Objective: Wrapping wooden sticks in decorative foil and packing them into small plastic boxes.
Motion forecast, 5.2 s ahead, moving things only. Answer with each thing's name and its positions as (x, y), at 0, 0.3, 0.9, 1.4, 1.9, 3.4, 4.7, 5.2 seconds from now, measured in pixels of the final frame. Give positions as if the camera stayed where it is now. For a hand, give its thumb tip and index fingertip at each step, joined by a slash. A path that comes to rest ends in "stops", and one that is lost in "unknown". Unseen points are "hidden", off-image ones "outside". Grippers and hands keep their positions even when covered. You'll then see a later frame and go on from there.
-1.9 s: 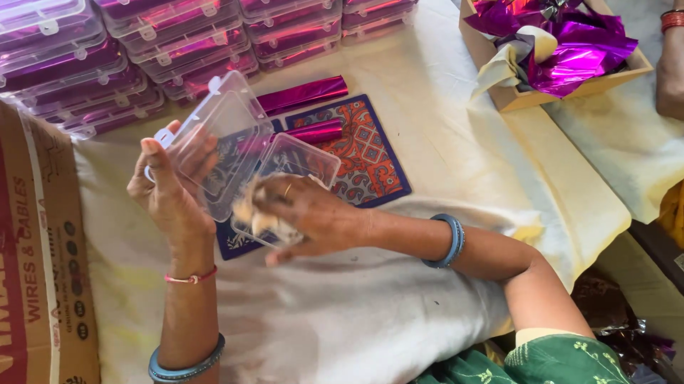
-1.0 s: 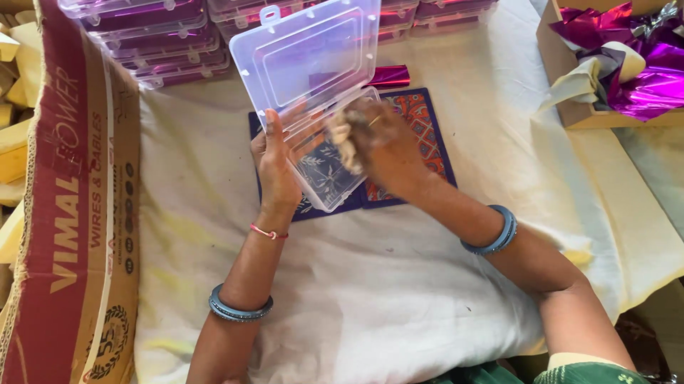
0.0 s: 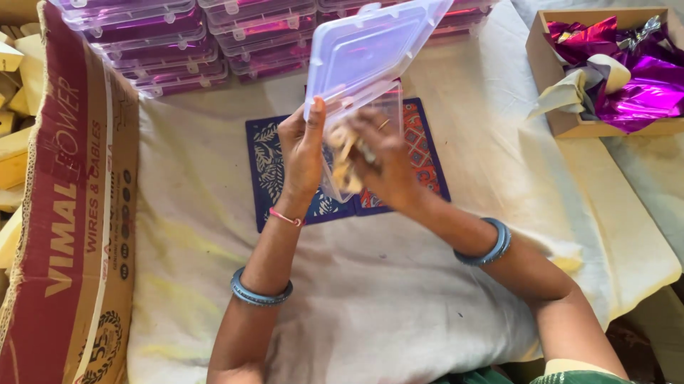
clear hinged plastic box: (361, 96) (358, 112) (366, 111) (358, 104) (359, 106) (269, 73) (306, 80) (285, 73)
cream wiping cloth: (347, 155) (328, 194) (345, 187) (357, 146) (361, 157) (382, 143) (359, 174) (376, 164)
left hand: (312, 99)/(338, 94) (325, 93)/(329, 114) (351, 109)/(351, 101) (321, 99)/(339, 107) (322, 105)/(337, 113) (211, 84)/(251, 79) (248, 112)/(285, 99) (217, 102)/(253, 86)
right hand: (355, 152)/(349, 122) (337, 198)/(326, 187) (348, 183)/(340, 161) (363, 144)/(358, 120) (361, 151)/(363, 126) (393, 141)/(383, 131) (381, 159)/(371, 148) (374, 149)/(375, 137)

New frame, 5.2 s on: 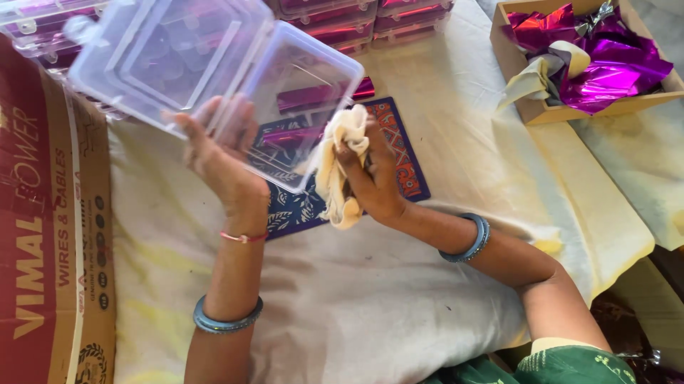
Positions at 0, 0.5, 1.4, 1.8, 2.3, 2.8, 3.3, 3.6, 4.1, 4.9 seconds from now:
clear hinged plastic box: (240, 85) (224, 84) (290, 139) (362, 181) (361, 175) (361, 180) (367, 187) (365, 188) (245, 154) (230, 155)
cream wiping cloth: (341, 165) (354, 147) (398, 238) (376, 177) (329, 191) (388, 180) (334, 149) (378, 152) (455, 137) (466, 130)
left hand: (173, 120)/(211, 101) (153, 113)/(201, 101) (224, 133)/(262, 141) (312, 164)/(336, 170) (299, 164)/(327, 164) (297, 166)/(326, 171) (308, 168)/(328, 170) (303, 167)/(329, 174) (166, 149)/(208, 150) (154, 161)/(193, 158)
right hand: (336, 151)/(337, 139) (359, 130)/(368, 109) (388, 226)/(369, 206) (388, 177)/(388, 145) (334, 222)/(313, 194) (388, 176)/(368, 148) (341, 159)/(324, 129) (385, 149)/(378, 123) (453, 137)/(451, 102) (328, 149)/(325, 130)

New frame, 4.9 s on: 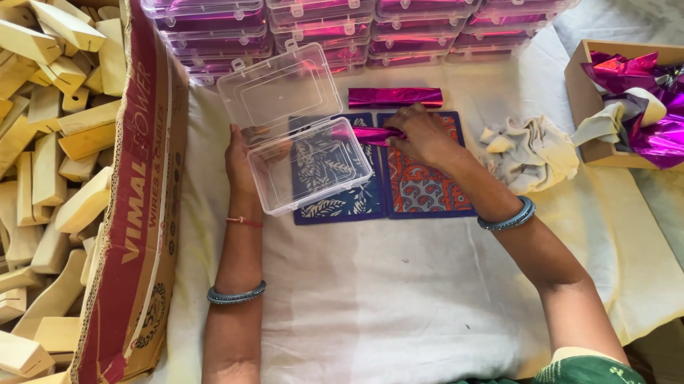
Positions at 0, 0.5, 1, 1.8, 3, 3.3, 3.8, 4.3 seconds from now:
clear hinged plastic box: (297, 133) (326, 140) (356, 137) (353, 137) (355, 139) (355, 138) stops
magenta foil-wrapped stick: (372, 135) (430, 122) (374, 141) (331, 154) (346, 146) (351, 144) (354, 137) (354, 137)
left hand: (230, 126)/(263, 130) (263, 123)/(294, 130) (296, 112)/(299, 108) (310, 123)/(303, 110) (331, 162)/(328, 155) (330, 162)/(327, 159) (312, 146)/(297, 131) (309, 146)/(301, 135)
right hand: (388, 144)/(388, 125) (434, 132)/(434, 119) (397, 152)/(394, 138) (371, 159)/(368, 143) (399, 148)/(395, 133) (395, 143)/(393, 132) (413, 93)/(411, 81) (403, 102)/(404, 85)

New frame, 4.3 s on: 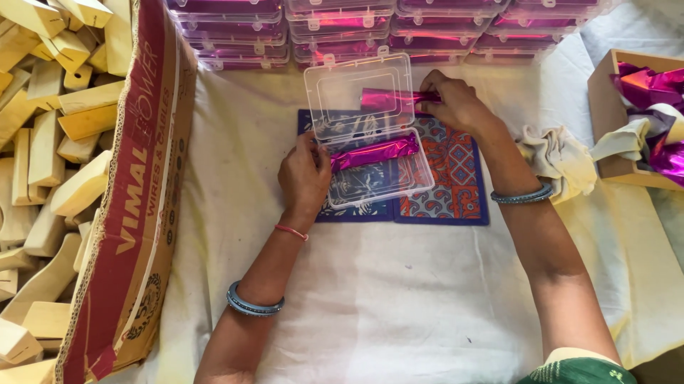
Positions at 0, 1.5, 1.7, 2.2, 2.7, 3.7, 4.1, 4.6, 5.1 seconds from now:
clear hinged plastic box: (368, 137) (402, 122) stops
magenta foil-wrapped stick: (374, 153) (374, 153) (374, 153) (374, 153) (374, 153) (418, 140) (410, 141) (404, 139) (404, 138)
magenta foil-wrapped stick: (404, 100) (398, 163) (399, 160) (407, 160) stops
left hand: (323, 146)/(315, 134) (365, 152)/(369, 142) (365, 151)/(367, 146) (368, 153)/(364, 151) (365, 159)/(362, 158) (380, 153)/(367, 132) stops
right hand: (421, 107)/(424, 89) (416, 166)/(409, 147) (417, 165)/(410, 144) (458, 162)/(452, 148) (445, 167)/(442, 155) (452, 150)/(446, 139) (444, 146)/(446, 141) (442, 144)/(442, 133) (443, 143)/(440, 132)

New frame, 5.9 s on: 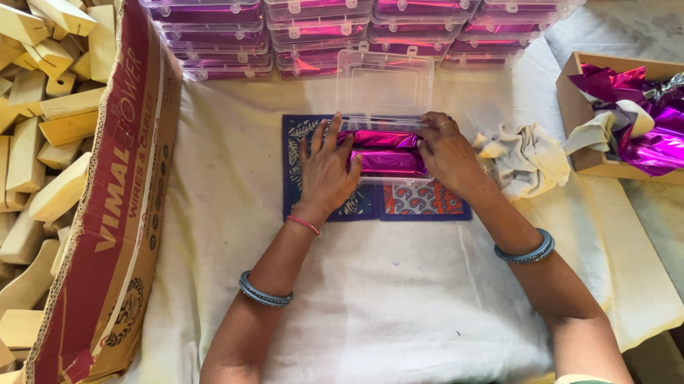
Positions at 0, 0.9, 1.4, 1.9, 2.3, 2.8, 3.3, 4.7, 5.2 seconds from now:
magenta foil-wrapped stick: (386, 162) (381, 165) (387, 166) (387, 166) (387, 166) (392, 165) (370, 167) (383, 164) (383, 164)
left hand: (357, 158)/(349, 137) (353, 156)/(347, 136) (352, 157)/(349, 136) (346, 142)/(348, 132) (370, 166)/(356, 152) (396, 185)/(383, 141) (425, 198)/(420, 157) (395, 152)/(395, 140) (391, 146)/(396, 136)
right hand: (421, 144)/(416, 133) (393, 159)/(390, 146) (426, 130)/(440, 93) (440, 112)/(433, 100) (433, 117)/(434, 100) (430, 120)/(432, 101) (423, 124)/(427, 103) (419, 124)/(422, 107) (420, 122)/(421, 107)

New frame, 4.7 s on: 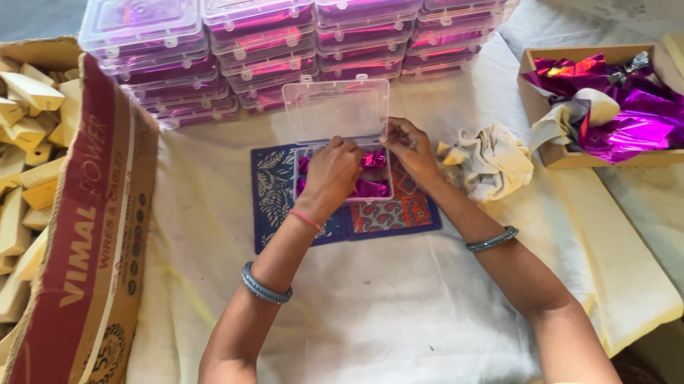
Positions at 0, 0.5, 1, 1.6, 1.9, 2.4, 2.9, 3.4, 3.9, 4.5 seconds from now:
clear hinged plastic box: (341, 143) (340, 144) (343, 167) (344, 168) (343, 166) (344, 168) (347, 168) (346, 168) (346, 164) (346, 161)
magenta foil-wrapped stick: (353, 189) (353, 189) (353, 189) (353, 189) (353, 189) (353, 189) (353, 189) (353, 189) (347, 177) (346, 175)
left hand: (360, 171)/(358, 159) (355, 165)/(357, 155) (242, 141)/(249, 126) (310, 172)/(306, 142) (313, 172)/(307, 142) (329, 213)/(306, 144) (333, 204)/(307, 148) (309, 178)/(302, 147) (306, 174)/(298, 144) (302, 169)/(288, 142)
right hand: (382, 140)/(383, 124) (382, 138)/(381, 124) (417, 113)/(388, 128) (375, 149)/(372, 148) (362, 159)/(364, 140) (365, 154)/(371, 133) (367, 151)/(374, 129) (375, 163)/(390, 151) (376, 166)/(390, 140) (381, 163)/(389, 140)

